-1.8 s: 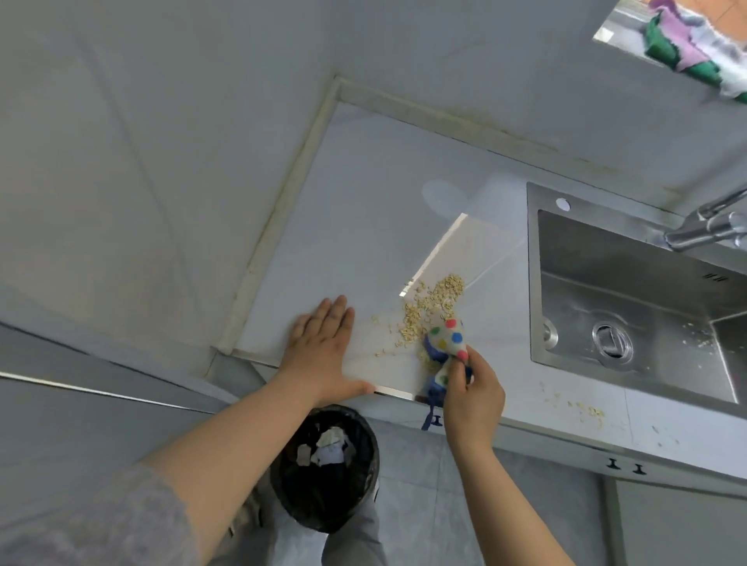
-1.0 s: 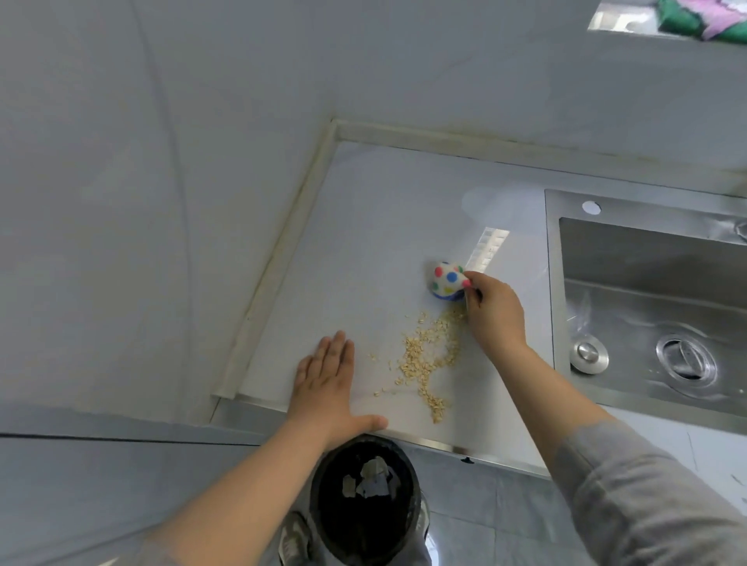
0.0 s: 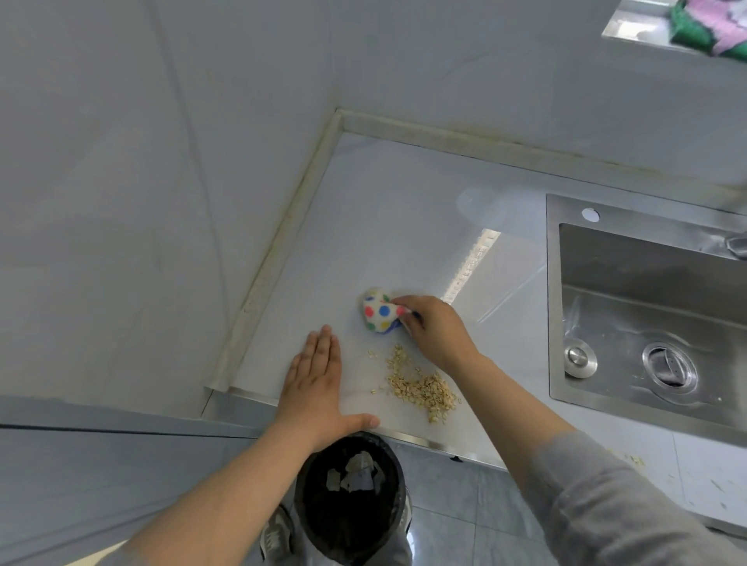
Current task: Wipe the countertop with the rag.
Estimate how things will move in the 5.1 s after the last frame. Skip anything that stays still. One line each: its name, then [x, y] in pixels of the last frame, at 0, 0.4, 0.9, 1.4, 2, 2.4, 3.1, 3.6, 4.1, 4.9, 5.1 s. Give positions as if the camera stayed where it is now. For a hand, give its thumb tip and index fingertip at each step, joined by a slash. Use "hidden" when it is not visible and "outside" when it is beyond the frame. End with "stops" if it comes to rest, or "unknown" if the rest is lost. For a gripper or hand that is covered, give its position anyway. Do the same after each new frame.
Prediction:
polka-dot rag: [381, 312] [415, 349] [316, 341] [372, 364] [340, 548] [339, 562] [358, 530] [357, 524] [358, 565] outside [437, 557]
wastebasket with black liner: [350, 496] [350, 496] [350, 496] [350, 496] [350, 496] [350, 496] [350, 496] [346, 492] [337, 565] outside outside
left hand: [380, 410]/[329, 326] [370, 415]/[333, 339] [324, 428]/[282, 356] [327, 426]/[288, 372] outside/[241, 515] outside/[260, 565] [321, 543]/[306, 548] [324, 535]/[317, 530] outside outside outside
right hand: [403, 310]/[389, 307] [439, 341]/[421, 337] [343, 331]/[329, 325] [399, 351]/[378, 344] [365, 556]/[347, 539] [359, 565]/outside [370, 531]/[368, 528] [369, 528]/[366, 522] outside/[370, 561] outside outside/[446, 554]

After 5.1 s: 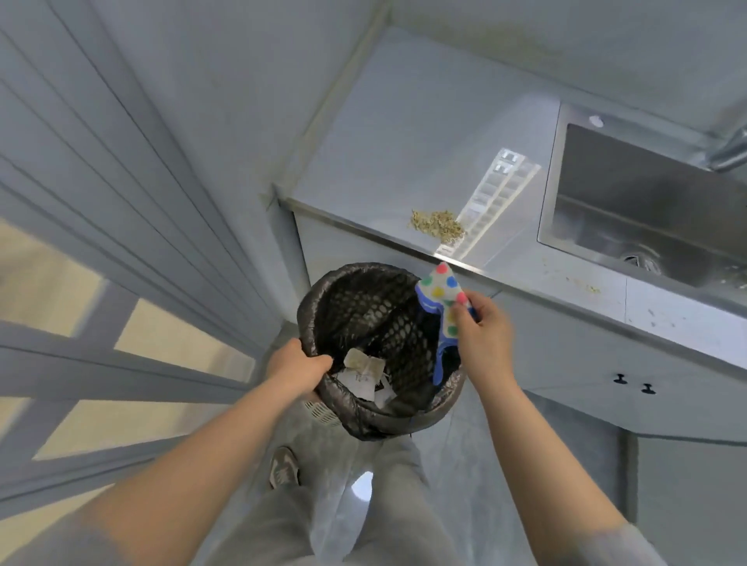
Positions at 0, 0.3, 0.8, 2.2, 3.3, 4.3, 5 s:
polka-dot rag: [441, 293] [481, 223] [457, 201] [398, 267] [421, 197] [390, 245] [413, 215]
wastebasket with black liner: [381, 349] [409, 335] [410, 331] [381, 324] [377, 327] stops
pile of oat crumbs: [438, 224] [438, 224] [438, 223] [356, 310] stops
left hand: [328, 356]/[320, 355] [350, 347]/[346, 350] [349, 344]/[345, 340] [322, 331]/[319, 332] [326, 329]/[321, 325] [322, 330]/[321, 330] [324, 331]/[317, 330]
right hand: [460, 297]/[448, 293] [504, 224]/[491, 224] [473, 205]/[462, 207] [414, 255]/[401, 254] [441, 198]/[432, 195] [409, 246]/[402, 246] [431, 215]/[425, 211]

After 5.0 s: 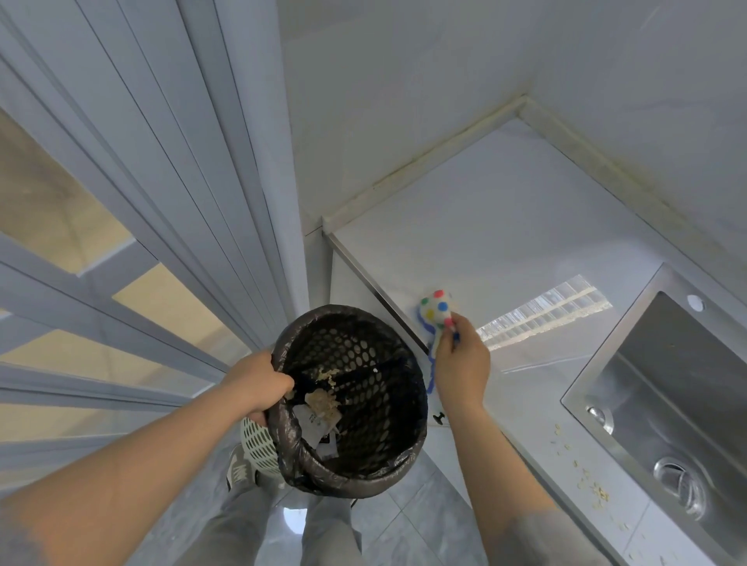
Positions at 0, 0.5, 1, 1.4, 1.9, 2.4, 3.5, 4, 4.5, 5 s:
polka-dot rag: [435, 312] [352, 383] [348, 391] [333, 393] [339, 393] [330, 382] [623, 468] [579, 421] [611, 458] [641, 490]
wastebasket with black liner: [347, 400] [338, 395] [311, 400] [305, 403] [327, 396] stops
left hand: [289, 381]/[286, 375] [283, 383]/[277, 374] [264, 407]/[262, 402] [268, 410]/[263, 407] [287, 407]/[283, 404] [285, 385]/[279, 387] [506, 423]/[506, 385] [494, 383]/[501, 348] [513, 409]/[524, 361] [561, 467]/[580, 420]
right hand: [452, 322]/[450, 314] [373, 385]/[368, 372] [363, 394]/[360, 393] [344, 392]/[343, 394] [347, 392]/[346, 393] [340, 383]/[336, 385] [639, 486]/[626, 475] [517, 426]/[544, 399] [556, 461]/[579, 435] [585, 489]/[623, 458]

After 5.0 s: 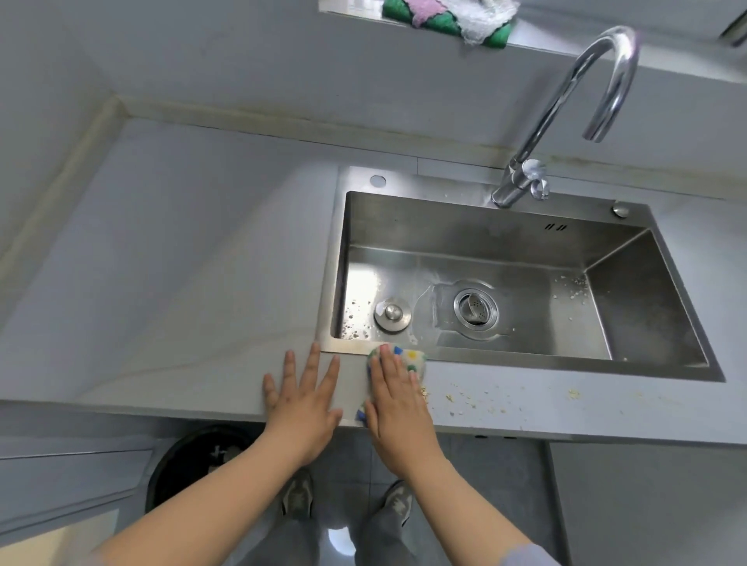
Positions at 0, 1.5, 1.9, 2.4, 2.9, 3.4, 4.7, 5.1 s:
polka-dot rag: [399, 365] [548, 376] [598, 378] [633, 381] [659, 382] [713, 384] outside [699, 231]
left hand: [340, 402]/[333, 352] [511, 433]/[490, 345] [515, 433]/[486, 346] [596, 439]/[570, 349] [605, 435]/[573, 349] [684, 444]/[645, 356] [683, 362]/[652, 345] [612, 274]/[593, 254]
right hand: [364, 403]/[377, 353] [530, 409]/[530, 366] [584, 415]/[575, 368] [619, 415]/[611, 372] [647, 415]/[639, 373] [705, 417]/[691, 377] outside [720, 235]/[709, 230]

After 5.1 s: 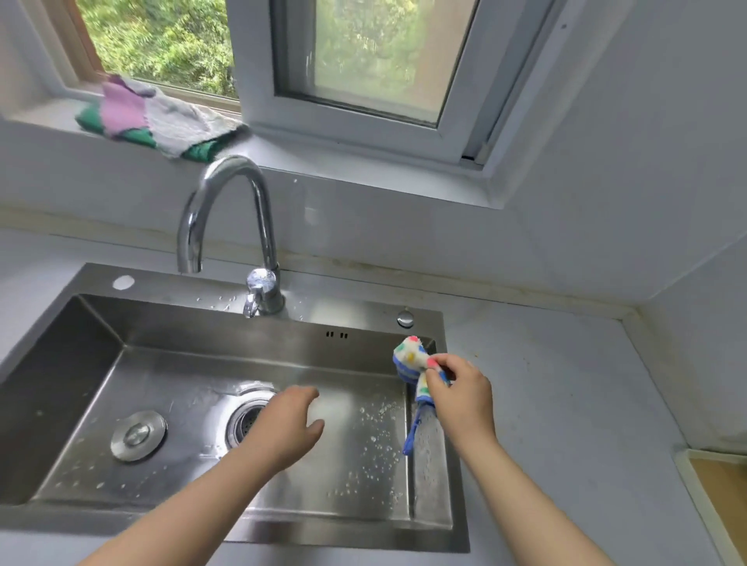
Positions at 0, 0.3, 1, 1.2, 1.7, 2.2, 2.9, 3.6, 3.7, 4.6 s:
polka-dot rag: [414, 363] [383, 310] [313, 279] [313, 283] [348, 289] [395, 296] [471, 301] [444, 315] [459, 324] [464, 360]
left hand: [323, 411]/[320, 382] [324, 354]/[316, 328] [310, 350]/[304, 329] [307, 350]/[304, 328] [315, 352]/[301, 326] [372, 340]/[345, 309] [424, 320]/[401, 298] [422, 312]/[405, 291] [423, 312]/[406, 291] [425, 313]/[415, 305]
right hand: [433, 370]/[425, 362] [403, 315]/[390, 309] [327, 281]/[316, 274] [324, 288]/[315, 281] [362, 297]/[352, 290] [407, 304]/[397, 292] [486, 308]/[480, 297] [453, 334]/[447, 320] [469, 342]/[461, 330] [479, 369]/[465, 355]

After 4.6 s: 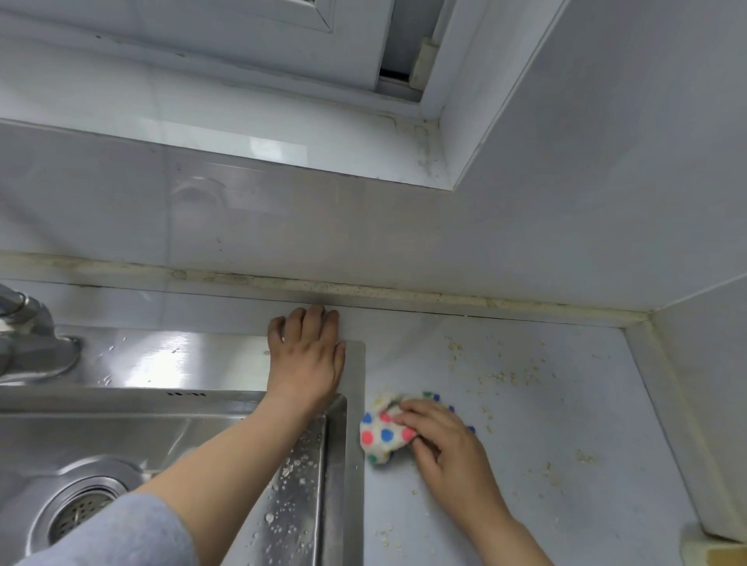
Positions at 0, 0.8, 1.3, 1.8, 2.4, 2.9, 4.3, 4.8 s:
polka-dot rag: [388, 427] [414, 336] [421, 386] [480, 365] [445, 348] [476, 368] [508, 334] [511, 401]
left hand: [335, 343]/[325, 323] [337, 344]/[322, 322] [341, 348]/[323, 330] [389, 352]/[376, 332] [387, 348]/[376, 327] [388, 349]/[376, 327] [454, 353]/[449, 331] [459, 347]/[453, 328]
right hand: [410, 439]/[389, 419] [437, 342]/[422, 321] [431, 393]/[427, 377] [494, 371]/[486, 361] [457, 352]/[449, 337] [493, 370]/[483, 359] [524, 334]/[515, 321] [530, 403]/[516, 394]

